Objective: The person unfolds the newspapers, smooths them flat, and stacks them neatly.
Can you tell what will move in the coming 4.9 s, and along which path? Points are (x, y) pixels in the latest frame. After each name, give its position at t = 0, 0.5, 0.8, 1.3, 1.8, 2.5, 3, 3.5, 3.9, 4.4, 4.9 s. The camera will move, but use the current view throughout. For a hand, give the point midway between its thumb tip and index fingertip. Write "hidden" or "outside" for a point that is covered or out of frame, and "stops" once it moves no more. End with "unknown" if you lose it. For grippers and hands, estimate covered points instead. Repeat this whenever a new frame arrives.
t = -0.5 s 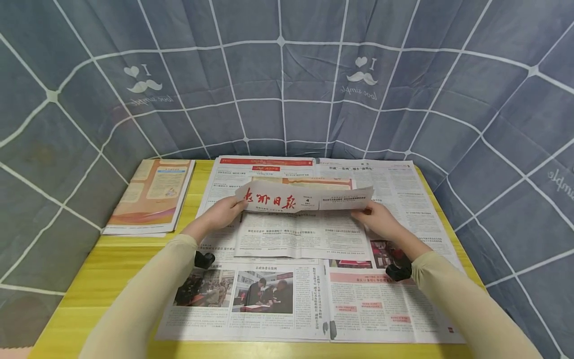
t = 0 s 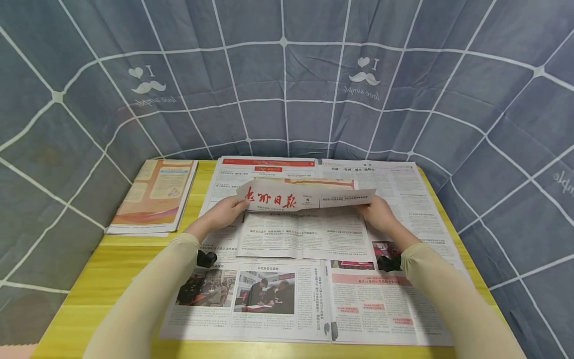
newspaper with red masthead and orange back page: (304, 213) (302, 210) (305, 207) (310, 211) (312, 216) (315, 220) (316, 228) (316, 230) stops
left hand: (248, 204) (247, 195) (248, 187) (248, 179) (250, 175) (257, 190) (257, 200) (255, 197) (255, 198) (301, 214) (326, 232)
right hand: (350, 198) (351, 189) (356, 186) (356, 192) (362, 190) (365, 192) (365, 198) (366, 201) (366, 202) (369, 199) (374, 207)

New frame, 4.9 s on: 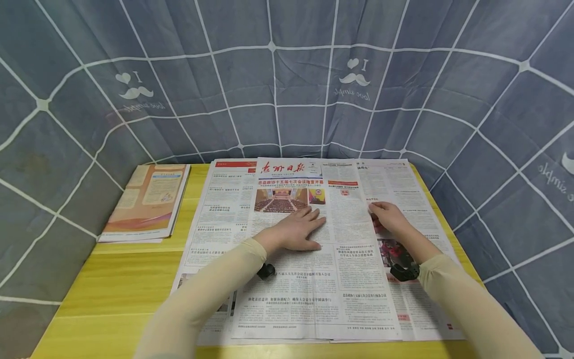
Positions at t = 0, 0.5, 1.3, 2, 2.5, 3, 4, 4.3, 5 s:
newspaper with red masthead and orange back page: (314, 234) (315, 237) (315, 237) (315, 238) (315, 238) (314, 238) (311, 241) (314, 241) (326, 235)
right hand: (368, 206) (370, 213) (363, 215) (363, 210) (360, 209) (361, 208) (347, 202) (350, 199) (360, 190)

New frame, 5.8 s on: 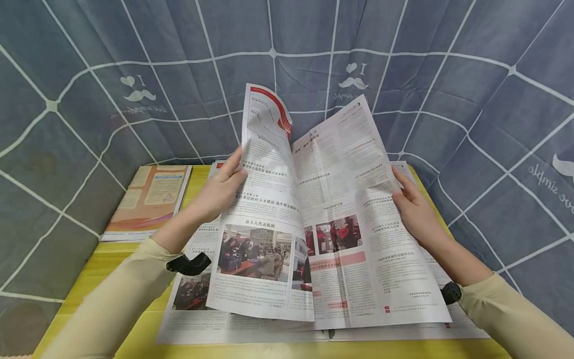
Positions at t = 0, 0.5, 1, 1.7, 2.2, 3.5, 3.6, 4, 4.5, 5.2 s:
left hand: (243, 153) (209, 157) (197, 175) (197, 206) (194, 213) (197, 220) (197, 221) (198, 222) (199, 223) (191, 227)
right hand: (391, 176) (420, 175) (442, 181) (448, 190) (449, 205) (442, 220) (441, 219) (441, 220) (441, 221) (445, 225)

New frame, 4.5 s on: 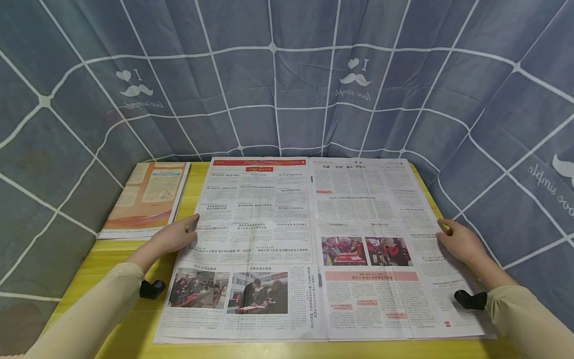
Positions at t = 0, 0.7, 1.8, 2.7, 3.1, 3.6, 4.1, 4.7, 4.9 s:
left hand: (193, 224) (185, 228) (147, 206) (133, 215) (131, 218) (131, 222) (135, 223) (112, 227) (107, 222)
right hand: (439, 227) (442, 232) (375, 211) (290, 217) (261, 223) (243, 230) (231, 231) stops

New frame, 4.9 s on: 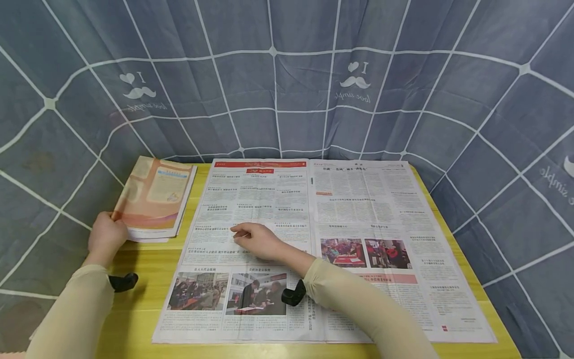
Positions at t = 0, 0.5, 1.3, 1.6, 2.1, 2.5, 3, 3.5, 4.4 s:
folded newspaper with orange page: (155, 196) (153, 177) (255, 170) (277, 180) (304, 194) (314, 206) (317, 212) stops
left hand: (109, 222) (113, 200) (215, 190) (242, 195) (272, 206) (287, 214) (290, 220) (289, 225) (292, 233)
right hand: (228, 234) (232, 226) (275, 184) (301, 186) (328, 196) (338, 207) (340, 213) stops

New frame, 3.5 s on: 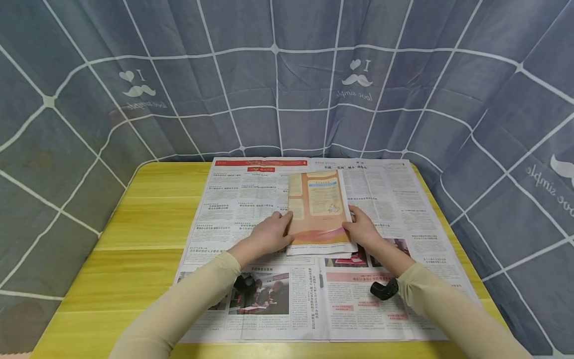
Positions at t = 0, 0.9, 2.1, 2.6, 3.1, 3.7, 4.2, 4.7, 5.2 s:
folded newspaper with orange page: (318, 211) (316, 210) (311, 210) (305, 207) (295, 207) (285, 209) stops
left hand: (291, 224) (295, 232) (296, 216) (286, 194) (264, 196) (231, 195) (226, 200) (224, 206) (227, 209)
right hand: (342, 215) (341, 214) (321, 222) (293, 213) (264, 229) (319, 211) (346, 209) (351, 209) (344, 210)

